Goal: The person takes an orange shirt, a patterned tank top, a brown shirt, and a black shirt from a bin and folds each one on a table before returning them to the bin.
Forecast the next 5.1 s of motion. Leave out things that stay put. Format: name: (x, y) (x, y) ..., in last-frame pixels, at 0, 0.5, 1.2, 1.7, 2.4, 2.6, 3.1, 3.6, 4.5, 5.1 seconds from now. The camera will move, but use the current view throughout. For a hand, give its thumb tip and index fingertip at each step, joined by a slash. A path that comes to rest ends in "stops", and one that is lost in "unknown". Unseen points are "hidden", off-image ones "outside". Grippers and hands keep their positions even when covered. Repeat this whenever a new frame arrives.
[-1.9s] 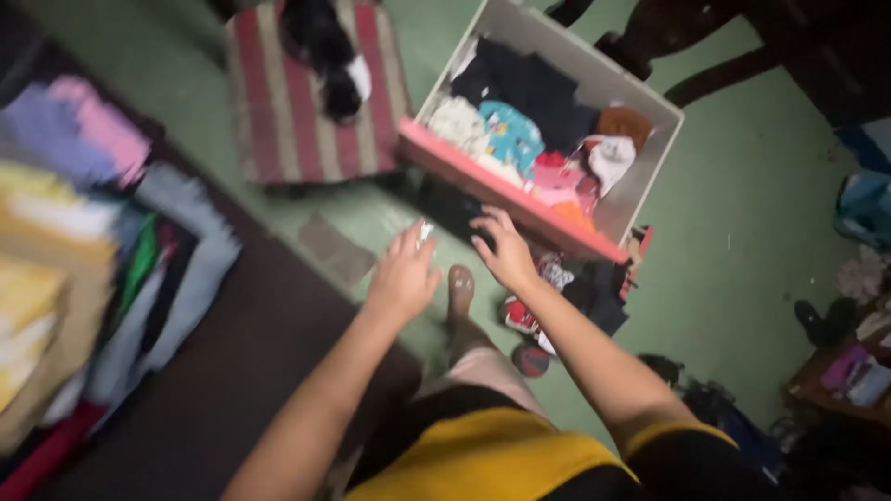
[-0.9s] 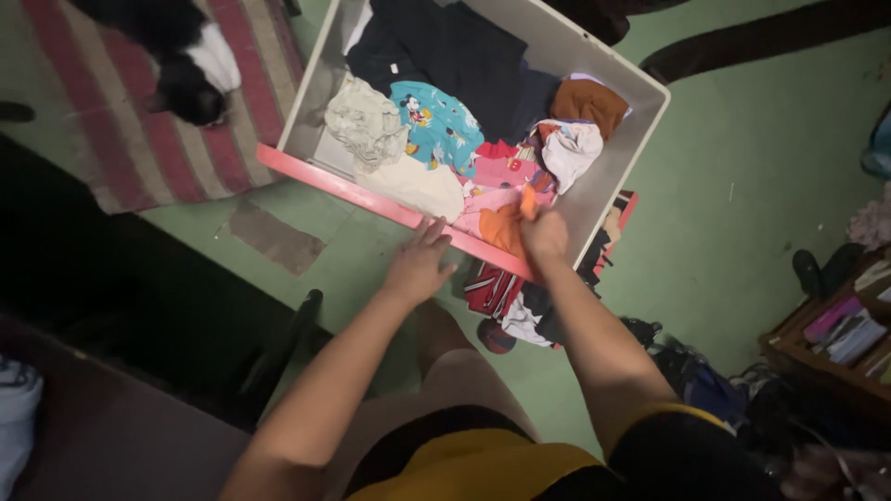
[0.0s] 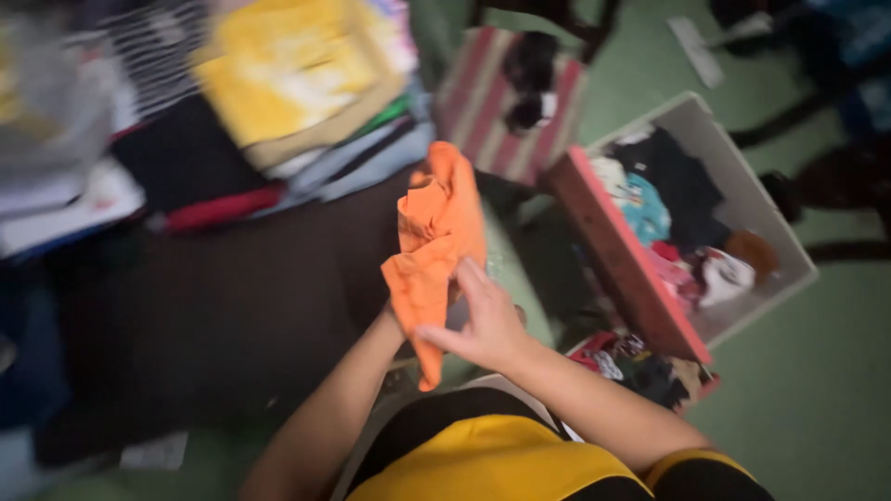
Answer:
orange shirt: (436, 244) (215, 319) (212, 351) (227, 372) (219, 360) (242, 304) (190, 314) (223, 321) (189, 347) (227, 358)
left hand: (418, 240)/(445, 220) (153, 360)/(181, 309) (184, 364)/(201, 326) (201, 356)/(229, 308) (54, 373)/(67, 334) (158, 309)/(103, 297) (278, 301)/(274, 291) (225, 282)/(204, 280) (162, 285)/(211, 270) (193, 302)/(255, 293)
right hand: (414, 332)/(436, 283) (403, 249)/(408, 243) (346, 279)/(336, 276) (322, 318)/(307, 284) (435, 152)/(414, 153) (407, 177)/(388, 179) (272, 305)/(286, 241) (341, 281)/(343, 265) (296, 282)/(269, 292) (288, 280)/(266, 283)

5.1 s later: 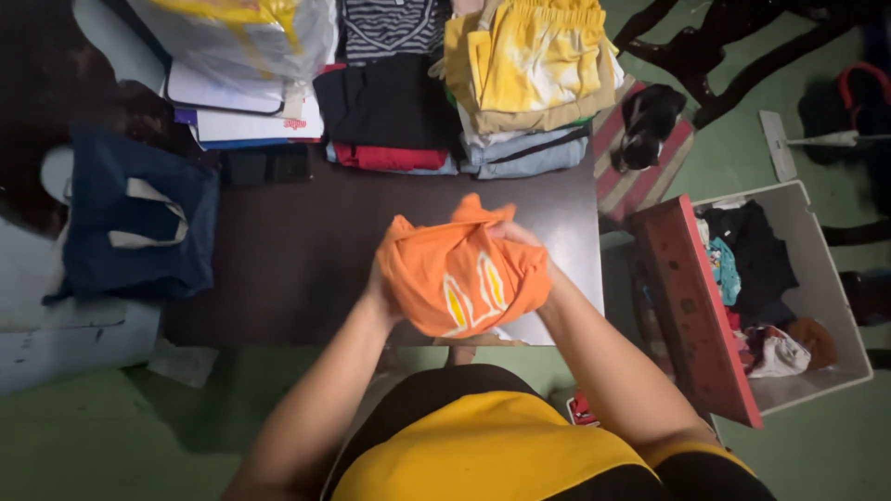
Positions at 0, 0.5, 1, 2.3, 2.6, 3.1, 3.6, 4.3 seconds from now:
orange shirt: (462, 274) (446, 278) (465, 202) (448, 241) (464, 263) (444, 234) (468, 255) (425, 224)
left hand: (412, 226)/(454, 236) (384, 182)/(394, 195) (450, 257)/(453, 210) (510, 323)/(503, 274) (510, 338)/(509, 302) (418, 229)/(425, 211) (459, 241)/(476, 240) (375, 168)/(426, 169)
right hand: (491, 232)/(463, 231) (498, 283)/(475, 267) (488, 251)/(478, 225) (428, 295)/(399, 270) (441, 327)/(392, 290) (476, 256)/(473, 242) (458, 241)/(446, 232) (470, 222)/(461, 235)

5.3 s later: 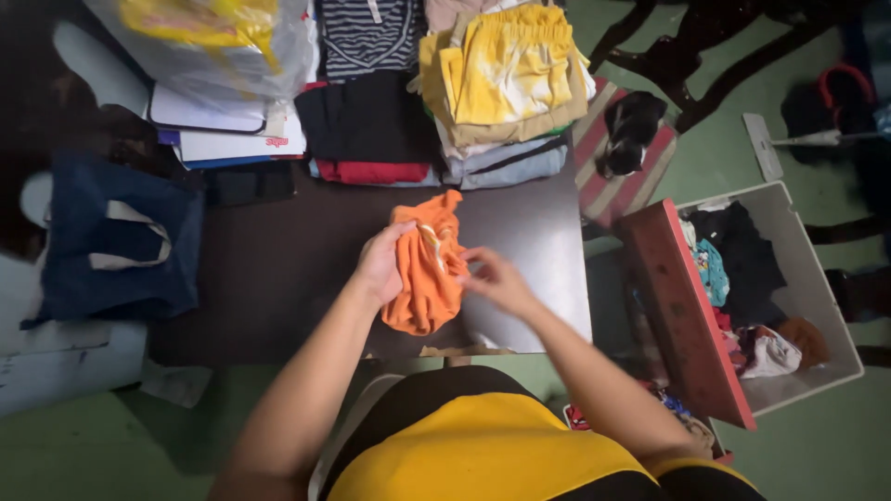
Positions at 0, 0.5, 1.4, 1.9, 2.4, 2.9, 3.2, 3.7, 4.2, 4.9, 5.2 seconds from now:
orange shirt: (425, 266) (416, 257) (437, 276) (424, 271) (425, 269) (417, 262) (429, 278) (425, 275) (433, 279) (430, 260) (477, 256)
left hand: (411, 224)/(432, 224) (327, 231)/(342, 225) (388, 246)/(385, 239) (409, 274)/(418, 274) (438, 280)/(444, 279) (331, 226)/(350, 224) (421, 290)/(424, 287) (351, 273)/(356, 274) (374, 337)/(360, 314) (399, 266)/(411, 259) (488, 298)/(501, 294)
right hand: (460, 280)/(464, 259) (536, 248)/(547, 252) (497, 310)/(503, 305) (496, 311)/(499, 295) (482, 307)/(486, 303) (562, 275)/(570, 279) (515, 295)/(518, 270) (561, 258)/(563, 257) (473, 294)/(478, 272) (483, 281)/(472, 275) (491, 290)/(486, 243)

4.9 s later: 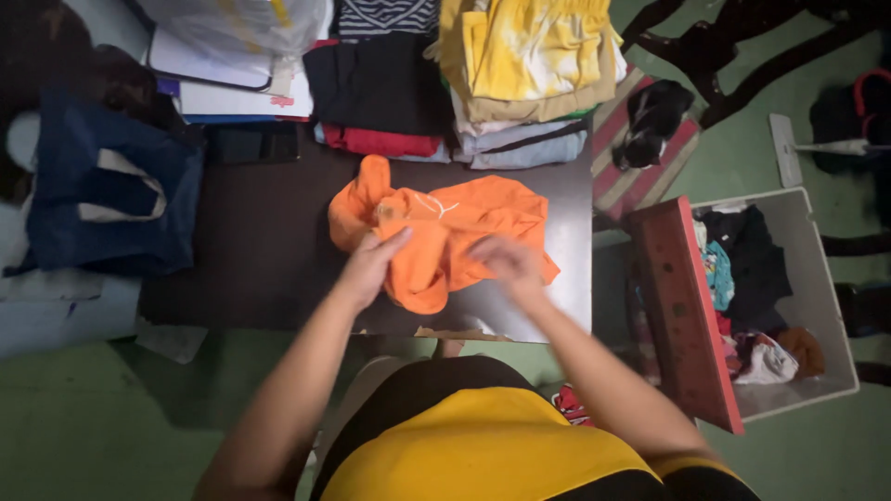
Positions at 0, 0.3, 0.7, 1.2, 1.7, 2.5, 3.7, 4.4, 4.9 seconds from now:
orange shirt: (439, 234) (487, 235) (441, 233) (459, 225) (473, 198) (453, 189) (427, 185) (435, 219) (447, 208)
left hand: (407, 236)/(419, 231) (495, 278)/(508, 276) (370, 213)/(367, 214) (400, 222)/(398, 210) (351, 163)/(353, 153) (346, 85)/(326, 49) (220, 209)/(221, 188) (289, 266)/(294, 268) (271, 207)/(247, 201)
right hand: (489, 261)/(479, 254) (496, 271)/(497, 224) (496, 226)/(493, 218) (544, 219)/(572, 225) (667, 199)/(646, 188) (650, 139)/(652, 131) (648, 192)/(621, 172) (533, 258)/(538, 269) (607, 204)/(619, 195)

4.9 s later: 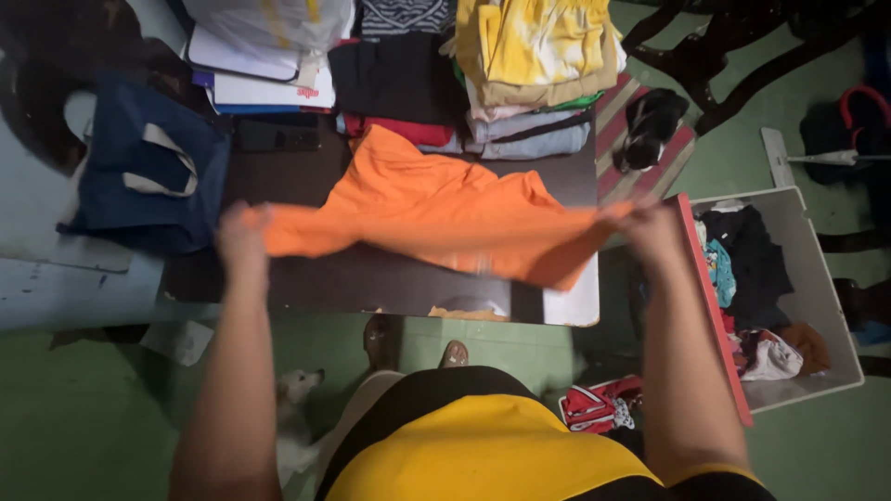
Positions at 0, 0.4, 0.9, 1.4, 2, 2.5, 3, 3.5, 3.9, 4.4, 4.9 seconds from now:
orange shirt: (445, 216) (471, 194) (476, 234) (474, 248) (475, 111) (429, 227) (425, 226) (468, 161) (446, 240) stops
left hand: (270, 210)/(246, 203) (150, 92)/(180, 86) (309, 206)/(318, 196) (312, 219)/(319, 219) (191, 15)/outside (305, 287)/(291, 284) (296, 275)/(287, 279) (240, 173)/(237, 170) (302, 283)/(291, 281) (410, 279)/(403, 246) (360, 241)/(330, 212)
right hand: (606, 216)/(617, 207) (811, 204)/(801, 180) (660, 201)/(641, 190) (663, 199)/(647, 193) (823, 121)/(802, 118) (570, 272)/(581, 278) (573, 257)/(575, 258) (667, 162)/(662, 158) (585, 281)/(600, 296) (579, 254)/(603, 248) (576, 257)/(585, 243)

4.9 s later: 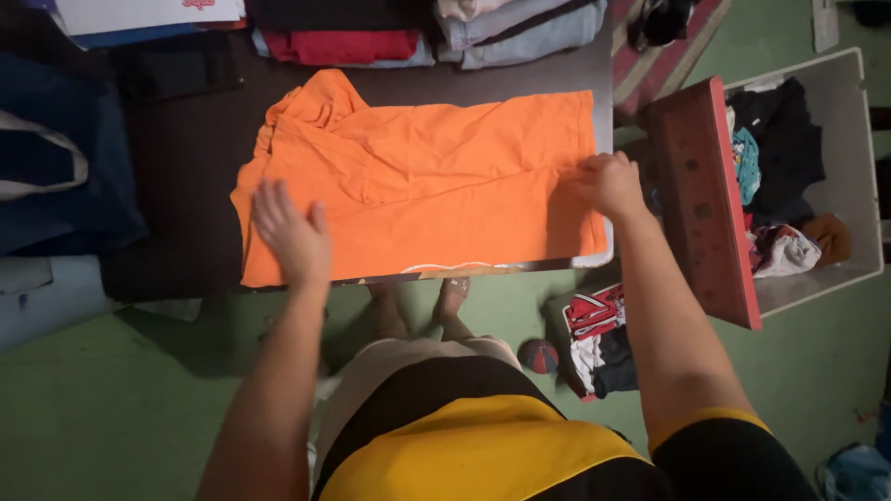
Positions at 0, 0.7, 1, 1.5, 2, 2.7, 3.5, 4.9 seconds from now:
orange shirt: (418, 188) (421, 194) (429, 195) (429, 195) (433, 209) (440, 205) (418, 222) (445, 235)
left hand: (326, 205)/(283, 178) (370, 235)/(344, 193) (406, 257)/(384, 203) (314, 232)/(291, 188) (308, 152)/(301, 134) (319, 158)/(309, 149) (256, 100)/(266, 90) (296, 164)/(294, 164)
right hand: (573, 185)/(582, 167) (588, 227)/(596, 239) (513, 234)/(521, 206) (553, 222)/(583, 190) (371, 183)/(378, 170) (502, 172)/(497, 167) (564, 166)/(585, 164) (397, 292)/(383, 283)

